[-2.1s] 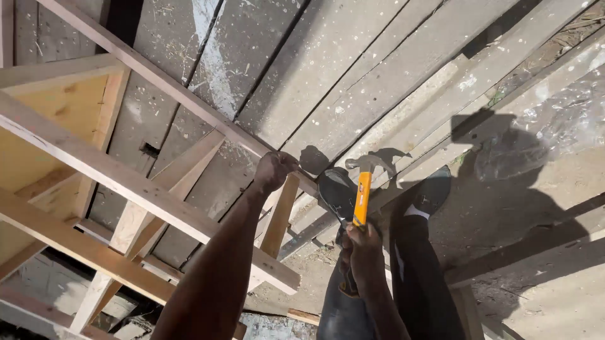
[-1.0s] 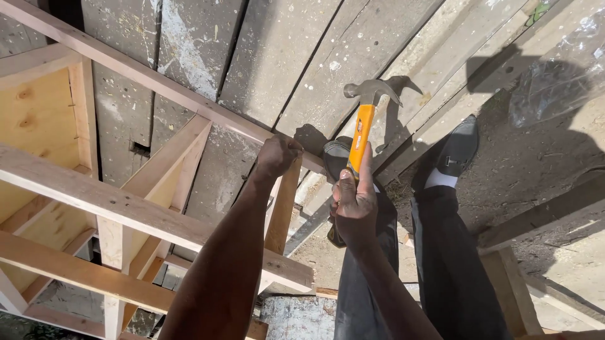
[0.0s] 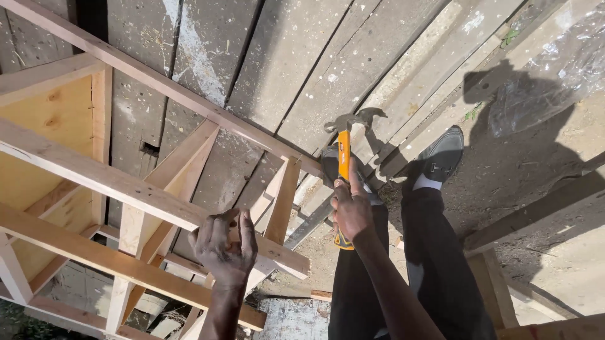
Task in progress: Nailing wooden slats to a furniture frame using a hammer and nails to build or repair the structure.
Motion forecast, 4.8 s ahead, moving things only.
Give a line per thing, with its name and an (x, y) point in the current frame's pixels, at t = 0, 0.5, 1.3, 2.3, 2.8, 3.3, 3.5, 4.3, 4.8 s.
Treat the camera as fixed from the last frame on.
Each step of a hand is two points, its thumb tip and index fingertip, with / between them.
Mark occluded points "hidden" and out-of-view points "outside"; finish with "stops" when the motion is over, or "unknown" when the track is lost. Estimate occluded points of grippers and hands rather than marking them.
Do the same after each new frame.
claw hammer with orange handle: (344, 170) (343, 200) (302, 189) (283, 160) (313, 185) (395, 135) (320, 163) (393, 153) (359, 167)
left hand: (243, 212)/(240, 212) (233, 227)/(232, 239) (244, 229)/(242, 231) (234, 224)/(233, 232) (248, 226)/(244, 234) (256, 222)/(251, 228) stops
right hand: (338, 183)/(353, 157) (334, 208)/(341, 186) (295, 194)/(313, 176) (279, 170)/(281, 158) (307, 192)/(321, 172) (377, 148)/(411, 131) (315, 178)/(330, 151) (374, 166)/(408, 144) (344, 187)/(367, 163)

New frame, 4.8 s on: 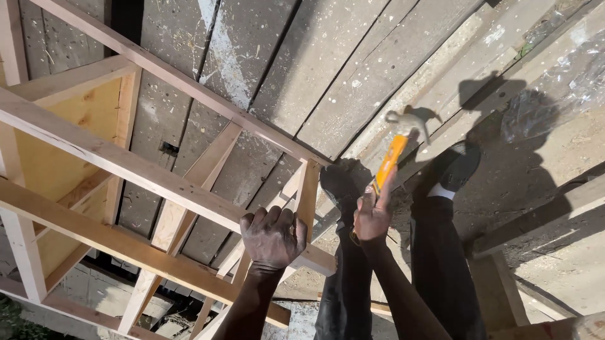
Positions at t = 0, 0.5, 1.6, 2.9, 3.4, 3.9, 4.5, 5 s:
claw hammer with orange handle: (386, 172) (365, 177) (345, 163) (356, 194) (377, 239) (366, 259) (357, 267) (361, 264)
left hand: (295, 216)/(291, 227) (295, 215)/(289, 227) (289, 216)/(284, 227) (283, 223)/(278, 226) (293, 184)/(309, 179) (308, 201)/(311, 215) (302, 220)/(305, 226) (307, 227)/(302, 234)
right hand: (372, 190)/(393, 168) (359, 193)/(375, 172) (344, 178)/(349, 160) (352, 210)/(363, 188) (375, 257)/(384, 229) (360, 281)/(375, 244) (355, 295)/(364, 255) (358, 301)/(369, 254)

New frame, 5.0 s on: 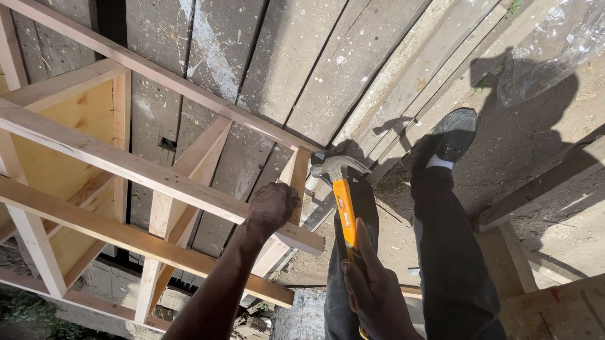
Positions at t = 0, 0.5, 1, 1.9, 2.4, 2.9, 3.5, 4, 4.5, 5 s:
claw hammer with orange handle: (349, 230) (370, 219) (335, 233) (363, 223) (459, 215) (337, 262) (367, 217) (343, 227) (321, 247) (314, 245)
left hand: (301, 204)/(296, 211) (301, 203)/(293, 214) (305, 189)/(299, 205) (248, 179)/(250, 173) (243, 182)/(241, 174) (241, 182)/(241, 177) (242, 182)/(242, 172) (243, 181)/(244, 170) (242, 181)/(243, 178) (244, 181)/(242, 175)
right hand: (346, 265)/(357, 222) (359, 250)/(383, 203) (342, 258)/(337, 218) (347, 257)/(381, 217) (420, 238)/(489, 209) (334, 271)/(341, 252) (345, 256)/(381, 219) (327, 261)/(356, 224) (318, 279)/(331, 244) (318, 278)/(321, 241)

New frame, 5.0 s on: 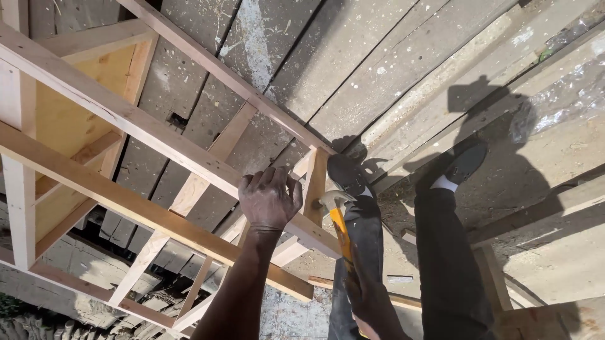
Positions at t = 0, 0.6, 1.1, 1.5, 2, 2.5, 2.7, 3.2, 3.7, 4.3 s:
claw hammer with orange handle: (346, 247) (386, 209) (374, 226) (394, 233) (400, 233) (385, 224) (358, 210) (355, 177) (383, 146) (336, 222)
left hand: (292, 178)/(288, 171) (288, 175)/(286, 168) (283, 175)/(281, 179) (278, 173)/(271, 160) (278, 172)/(280, 164) (247, 252)/(215, 250) (306, 235)/(268, 236) (334, 240)/(288, 229) (323, 241)/(279, 236) (320, 243)/(285, 228)
right hand: (349, 279)/(352, 245) (383, 246)/(397, 207) (365, 263)/(380, 226) (387, 259)/(384, 246) (401, 255)/(401, 253) (385, 240)/(393, 227) (351, 218)/(365, 203) (356, 172)/(357, 194) (380, 150)/(377, 148) (336, 238)/(364, 240)

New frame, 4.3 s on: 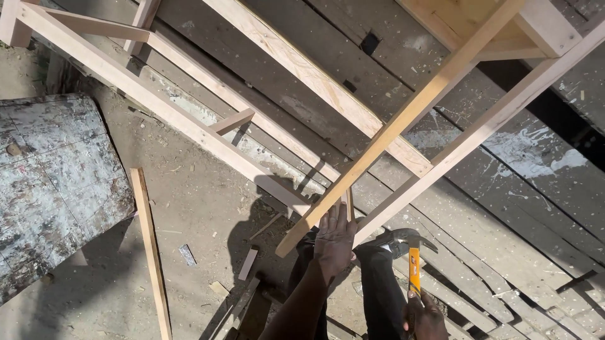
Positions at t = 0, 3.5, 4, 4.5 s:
claw hammer with orange handle: (414, 283) hidden hidden outside
left hand: (351, 254)/(353, 224) outside unknown

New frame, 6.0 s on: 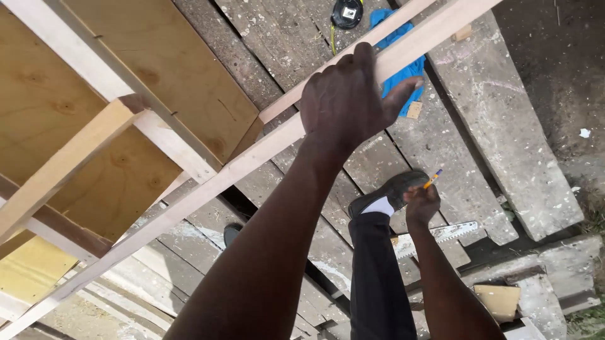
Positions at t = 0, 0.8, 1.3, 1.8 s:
orange pencil: (430, 181) (419, 244) (398, 160) hidden
hand saw with wooden handle: (437, 235) (440, 249) (459, 118) (413, 118)
left hand: (417, 83)/(365, 65) (408, 93)/(360, 88) (407, 92)/(354, 84) (424, 89)/(366, 76)
right hand: (421, 191)/(415, 189) (401, 251)/(402, 246) (395, 158)/(399, 160) (345, 144)/(360, 146)

